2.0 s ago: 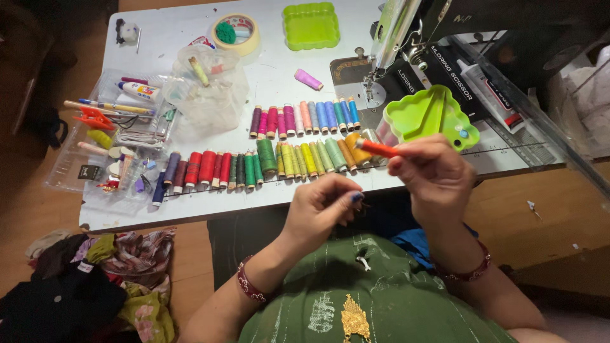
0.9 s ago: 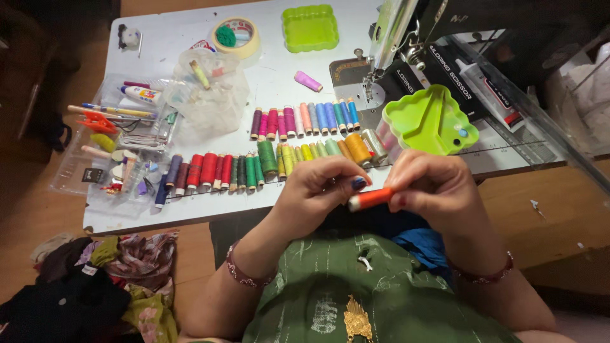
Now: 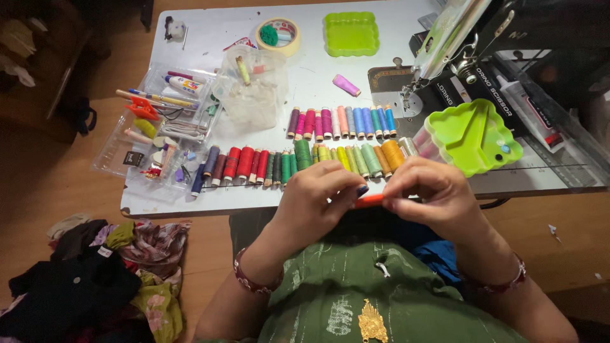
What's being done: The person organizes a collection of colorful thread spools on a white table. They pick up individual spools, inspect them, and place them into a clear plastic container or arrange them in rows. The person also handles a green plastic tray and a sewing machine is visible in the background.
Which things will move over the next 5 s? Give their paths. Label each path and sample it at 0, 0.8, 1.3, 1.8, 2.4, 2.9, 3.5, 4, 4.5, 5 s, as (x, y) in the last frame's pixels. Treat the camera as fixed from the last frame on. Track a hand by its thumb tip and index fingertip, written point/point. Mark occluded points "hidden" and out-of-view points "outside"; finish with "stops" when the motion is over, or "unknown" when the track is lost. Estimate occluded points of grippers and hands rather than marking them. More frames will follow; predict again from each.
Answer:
orange thread spool: (370, 200) (360, 172) (349, 168) (352, 191) (321, 207) (229, 97) (229, 85) (235, 89) (232, 83) (232, 83)
dark purple thread spool: (294, 121) (294, 121) (294, 121) (294, 121) (294, 121) (294, 121) (294, 121) (294, 121) (271, 96) (246, 69)
left hand: (356, 190)/(359, 186) (343, 179)/(346, 167) (334, 176)/(337, 167) (336, 207)/(339, 196) (307, 214)/(304, 205) (210, 102)/(204, 92) (224, 74)/(225, 70) (231, 77)/(232, 68) (296, 110)/(302, 104) (300, 119)/(309, 104)
right hand: (394, 205)/(390, 196) (378, 177)/(375, 161) (363, 175)/(359, 162) (361, 197)/(356, 181) (336, 215)/(335, 203) (333, 185)/(345, 163) (341, 172)/(352, 150) (343, 169)/(355, 147) (351, 166)/(362, 142) (351, 166)/(362, 144)

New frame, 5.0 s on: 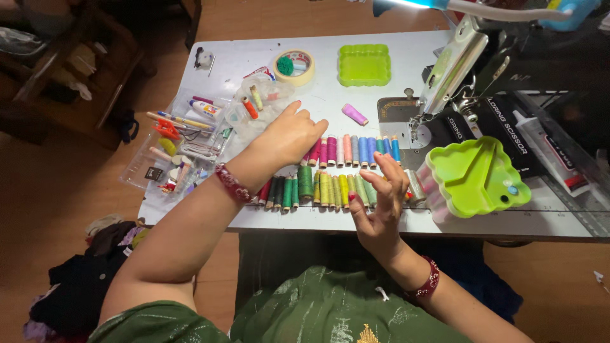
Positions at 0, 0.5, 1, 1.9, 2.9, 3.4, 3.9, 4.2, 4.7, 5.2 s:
dark purple thread spool: (258, 99) (238, 71) (273, 117) (245, 116) stops
magenta thread spool: (303, 153) (303, 153) (303, 153) (303, 153) (303, 153) (304, 143) (305, 132) (306, 124) (331, 193) (308, 148)
left hand: (310, 144)/(320, 130) (243, 77)/(246, 67) (260, 103)/(267, 97) (240, 105)/(241, 105) (242, 107)/(243, 109) (312, 138)/(321, 131) (317, 132)/(319, 129) (300, 122)/(300, 87) (320, 196)/(319, 172) (288, 158)/(288, 144)
right hand: (353, 194)/(363, 173) (353, 196)/(362, 175) (352, 194)/(360, 174) (351, 193)/(361, 173) (352, 192)/(362, 172) (353, 190)/(363, 171) (352, 192)/(362, 171) (358, 192)/(365, 169) (348, 212)/(346, 197) (363, 225)/(362, 206)

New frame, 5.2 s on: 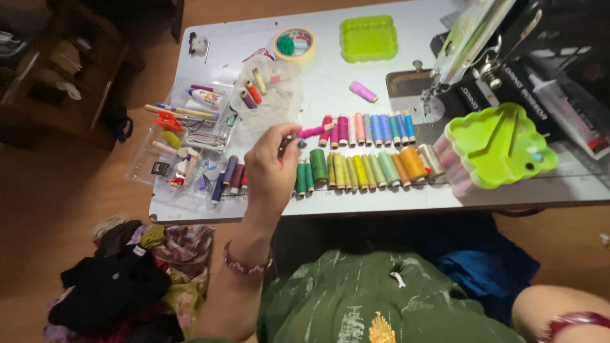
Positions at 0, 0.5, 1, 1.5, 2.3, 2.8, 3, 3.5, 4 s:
light blue thread spool: (376, 128) (376, 128) (376, 128) (367, 130) (249, 58) (260, 68) (264, 72) (274, 81) (274, 81)
left hand: (296, 142)/(295, 127) (315, 134)/(313, 132) (356, 131)/(356, 111) (377, 147)/(386, 98) (249, 67)/(250, 50) (263, 75)/(266, 78) (266, 76)/(271, 76) (344, 91)/(345, 73) (387, 146)/(397, 103)
right hand: (381, 205)/(379, 186) (458, 178)/(459, 160) (442, 197)/(444, 157) (439, 194)/(442, 152) (429, 184)/(431, 147) (418, 181)/(424, 148) (417, 179)/(423, 147) (442, 192)/(460, 146) (437, 196)/(453, 146)

